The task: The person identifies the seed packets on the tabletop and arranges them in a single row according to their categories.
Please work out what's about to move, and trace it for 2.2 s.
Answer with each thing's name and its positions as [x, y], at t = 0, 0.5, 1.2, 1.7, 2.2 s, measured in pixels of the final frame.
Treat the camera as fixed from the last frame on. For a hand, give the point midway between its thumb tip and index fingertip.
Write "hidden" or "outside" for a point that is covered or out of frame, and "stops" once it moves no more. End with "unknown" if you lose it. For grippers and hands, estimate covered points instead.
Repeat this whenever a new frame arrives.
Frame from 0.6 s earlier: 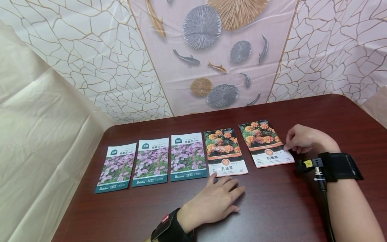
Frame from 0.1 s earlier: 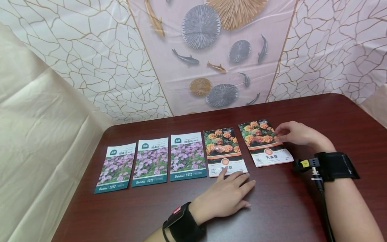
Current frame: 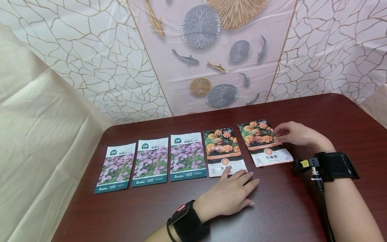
left hand: [260, 190] [268, 183] [269, 183] [268, 189] unknown
right hand: [277, 137] [272, 136] [271, 144] [270, 147] unknown

